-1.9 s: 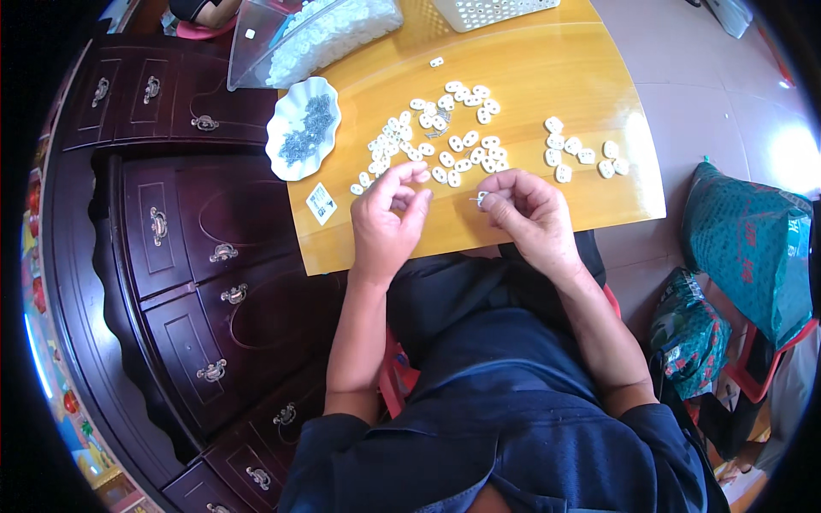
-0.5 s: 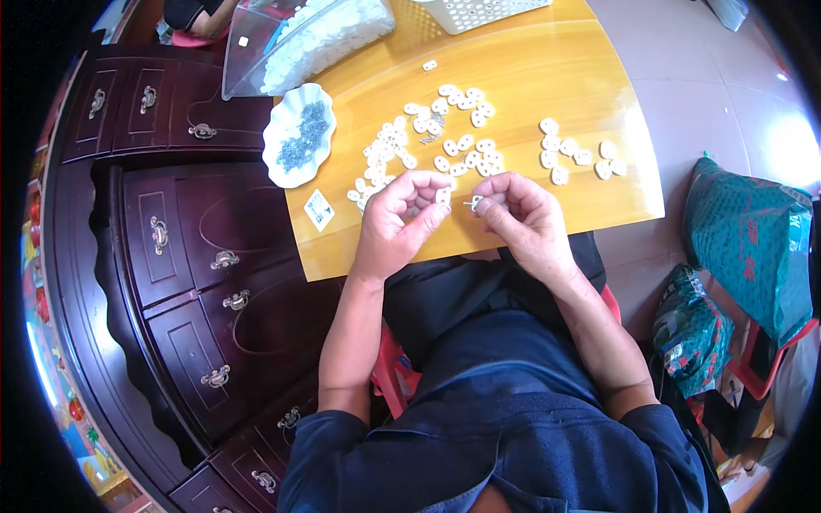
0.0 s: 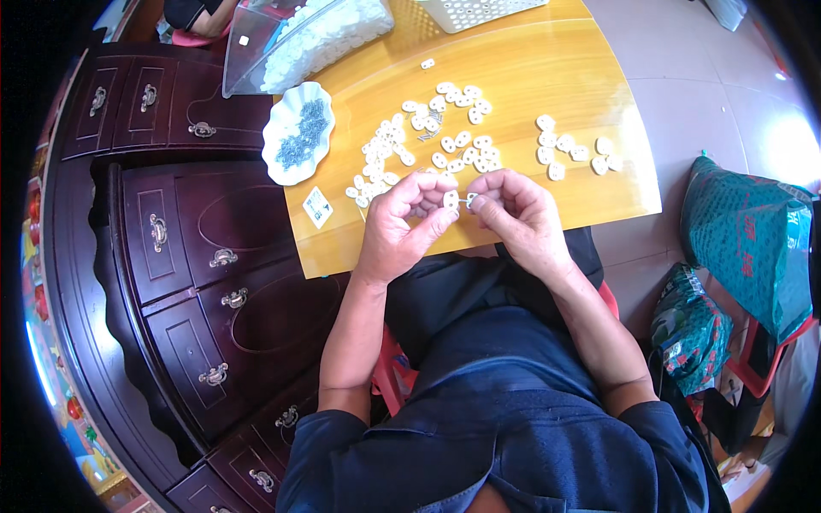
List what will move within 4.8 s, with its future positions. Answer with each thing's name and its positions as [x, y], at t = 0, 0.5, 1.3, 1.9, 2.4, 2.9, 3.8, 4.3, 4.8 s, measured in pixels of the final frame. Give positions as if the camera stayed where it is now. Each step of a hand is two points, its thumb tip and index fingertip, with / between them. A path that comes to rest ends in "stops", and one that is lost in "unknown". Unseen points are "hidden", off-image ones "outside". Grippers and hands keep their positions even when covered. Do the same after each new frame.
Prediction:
small white plastic insert with metal pins: [471, 200] [469, 202] [463, 209] [465, 206] [468, 207] [468, 206] [470, 207] [528, 180] [542, 166]
white oval two-hole plastic shell: [447, 197] [453, 201] [459, 205] [463, 204] [467, 204] [468, 205] [470, 206] [528, 180] [542, 166]

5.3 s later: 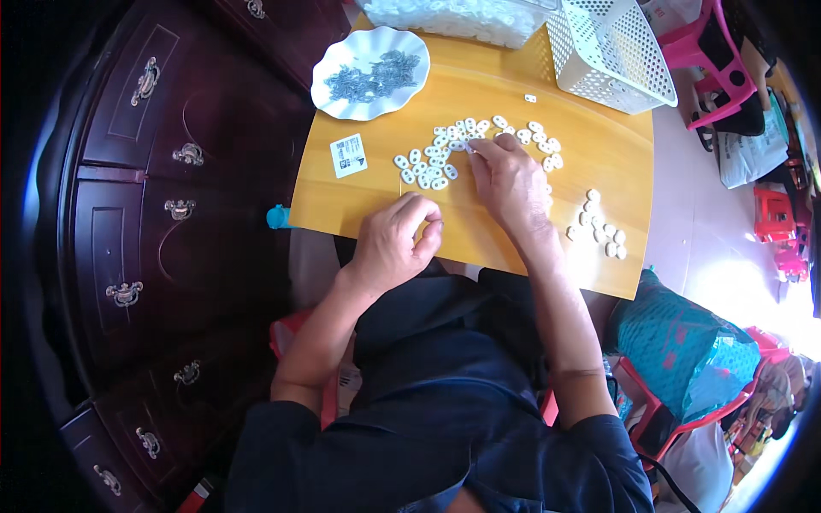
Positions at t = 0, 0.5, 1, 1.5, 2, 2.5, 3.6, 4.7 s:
left hand: [434, 221]/[430, 220] [433, 223]/[429, 221] [432, 221]/[434, 215] [438, 225]/[440, 221] [436, 221]/[439, 220] [434, 224]/[438, 220] [489, 237]/[497, 219] [496, 228]/[504, 202]
right hand: [477, 157]/[475, 149] [480, 160]/[484, 157] [476, 160]/[483, 158] [484, 155]/[491, 156] [471, 150]/[480, 151] [507, 219]/[508, 211] [508, 235]/[501, 229] [507, 236]/[507, 232]

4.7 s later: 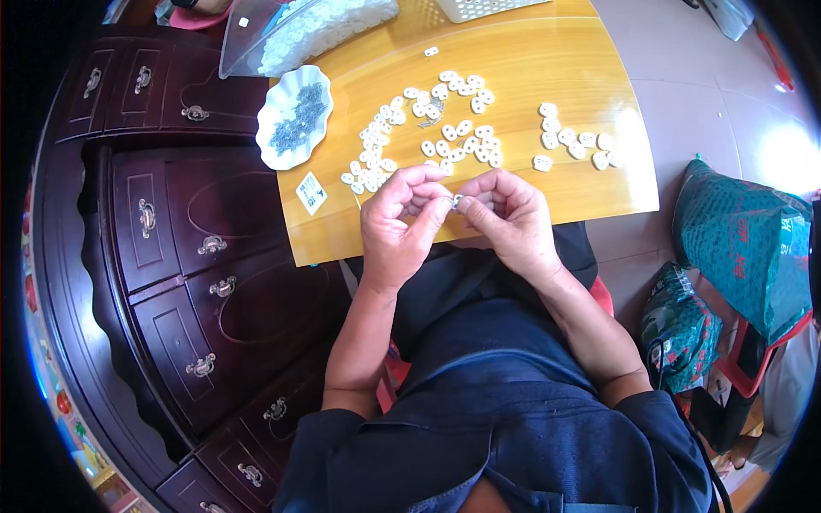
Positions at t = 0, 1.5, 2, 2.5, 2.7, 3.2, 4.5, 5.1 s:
small white plastic insert with metal pins: [457, 201] [476, 182] [466, 191] [459, 200] [458, 200] [456, 198] [445, 204] [446, 203]
left hand: [444, 200]/[437, 171] [424, 160]/[417, 159] [440, 199]/[441, 178] [442, 207]/[443, 183] [442, 207]/[442, 183] [443, 205]/[444, 181] [452, 209]/[449, 183] [454, 208]/[452, 188]
right hand: [462, 201]/[462, 197] [482, 182]/[483, 176] [474, 190]/[472, 183] [468, 199]/[467, 192] [467, 200]/[466, 192] [466, 197]/[465, 189] [463, 186]/[450, 198] [465, 191]/[453, 203]

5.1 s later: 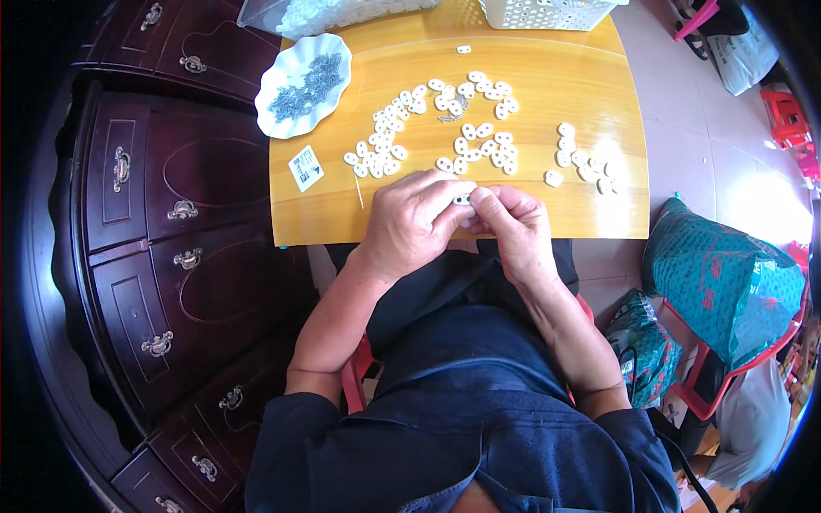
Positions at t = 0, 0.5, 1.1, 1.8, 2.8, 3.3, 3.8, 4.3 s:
small white plastic insert with metal pins: [462, 200] [460, 200] [557, 190] hidden [563, 182] stops
white oval two-hole plastic shell: [462, 199] [460, 199] [557, 190] hidden [563, 182] stops
left hand: [464, 207]/[468, 186] [465, 206]/[467, 188] [414, 187]/[413, 170] [435, 178]/[431, 161] [442, 188]/[440, 170] [449, 241]/[445, 214] [441, 233]/[441, 227] [464, 195]/[466, 187]
right hand: [478, 192]/[462, 202] [476, 193]/[462, 202] [565, 182]/[568, 192] [553, 171]/[556, 174] [483, 194]/[488, 194] [484, 200]/[490, 200] [466, 215]/[468, 217] [487, 192]/[477, 197]

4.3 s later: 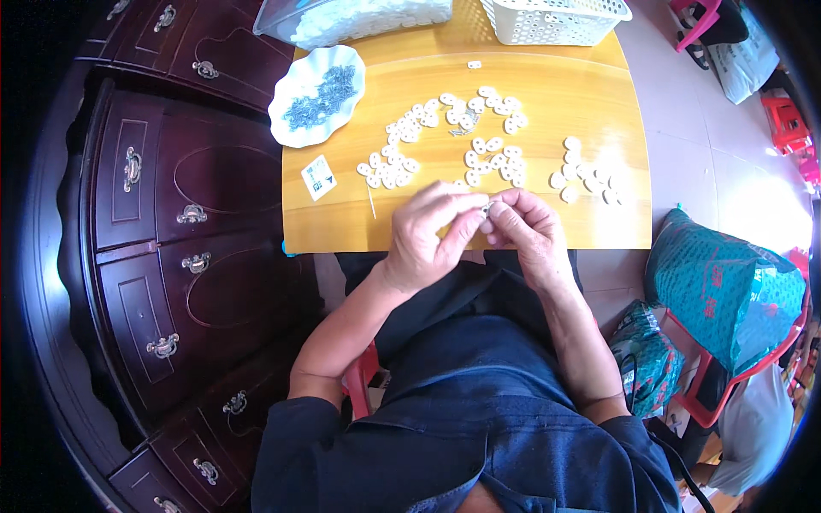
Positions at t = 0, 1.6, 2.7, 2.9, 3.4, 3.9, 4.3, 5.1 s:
left hand: [474, 207]/[477, 199] [494, 151]/[491, 148] [471, 198]/[476, 195] [471, 201]/[477, 198] [477, 202]/[480, 201] [475, 206]/[478, 209] [459, 188]/[462, 177] [457, 193]/[451, 192]

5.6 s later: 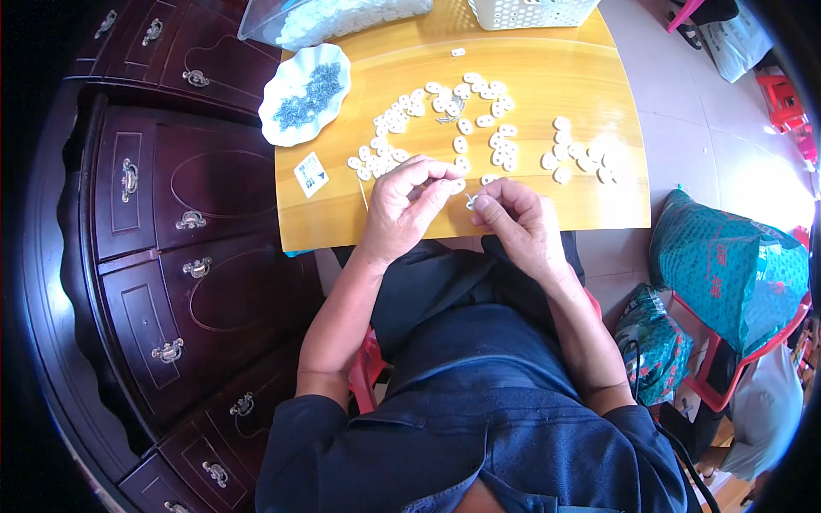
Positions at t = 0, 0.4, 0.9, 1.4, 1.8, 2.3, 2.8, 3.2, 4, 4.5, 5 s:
white oval two-hole plastic shell: [457, 186] [461, 188] [470, 195] [470, 189] [473, 191] [472, 193] [469, 193] [472, 189] [471, 190] [469, 195] [464, 200]
left hand: [449, 184]/[456, 177] [454, 187]/[459, 181] [461, 191]/[466, 187] [470, 200]/[470, 181] [474, 204]/[474, 172] [477, 207]/[475, 176] [475, 206]/[475, 175] [477, 205]/[473, 168] [474, 204]/[469, 162] [473, 204]/[474, 178] [467, 209]/[470, 183]
right hand: [479, 201]/[476, 206] [478, 201]/[477, 207] [479, 199]/[476, 206] [479, 192]/[470, 195] [489, 185]/[476, 191] [487, 184]/[473, 194] [485, 185]/[471, 195] [486, 184]/[472, 193] [485, 185]/[471, 196] [486, 188]/[471, 195] [479, 193]/[466, 203]

